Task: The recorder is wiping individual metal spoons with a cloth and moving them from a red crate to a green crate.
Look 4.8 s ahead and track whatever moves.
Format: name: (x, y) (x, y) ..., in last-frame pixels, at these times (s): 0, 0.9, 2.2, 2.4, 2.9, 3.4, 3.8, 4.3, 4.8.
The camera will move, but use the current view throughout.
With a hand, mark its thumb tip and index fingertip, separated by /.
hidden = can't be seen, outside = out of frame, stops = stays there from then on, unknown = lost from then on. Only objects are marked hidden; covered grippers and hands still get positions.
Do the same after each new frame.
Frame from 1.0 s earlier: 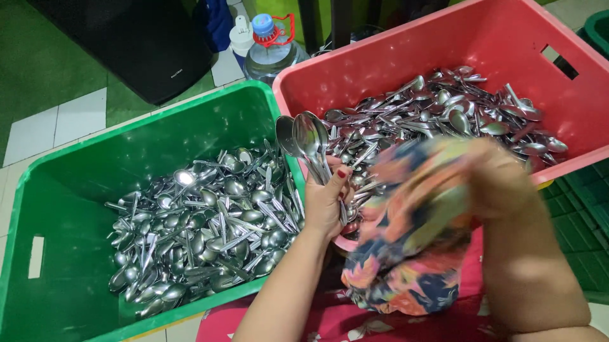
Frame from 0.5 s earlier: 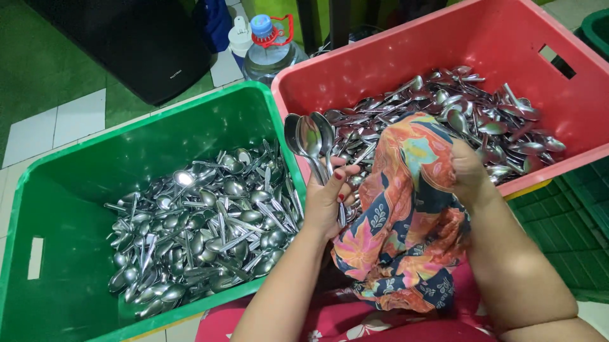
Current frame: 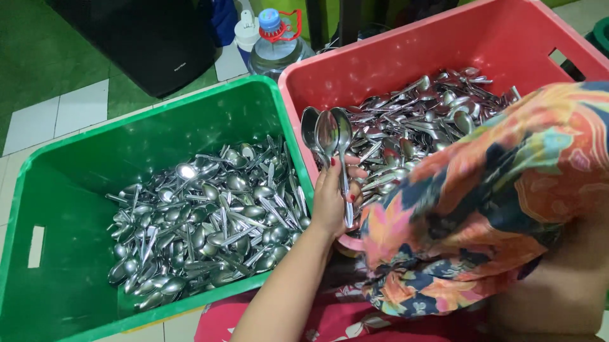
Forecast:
floral cloth: (471, 204) (404, 218) (395, 216) (396, 218) (399, 218) (395, 217) (399, 217) (391, 220) (386, 228)
bunch of metal spoons: (330, 150) (357, 157) (355, 156) (356, 156) (362, 158) (353, 153) (355, 152) (346, 152) (340, 150)
single metal spoon: hidden hidden hidden (380, 168) (383, 173) (385, 168) (386, 164) (388, 142) (391, 120)
left hand: (332, 158)/(353, 161) (363, 172)/(373, 181) (372, 185)/(373, 185) (375, 184)/(373, 185) (380, 185)/(376, 188) (373, 182)/(370, 189) (374, 181)/(374, 189) (368, 178)/(364, 186) (359, 177)/(359, 179)
right hand: (467, 142)/(456, 111) (419, 111)/(390, 130) (398, 142)/(399, 126) (404, 154)/(409, 118) (411, 125)/(412, 131) (405, 146)/(408, 121) (423, 122)/(423, 116) (397, 142)/(395, 140) (380, 148)/(376, 144)

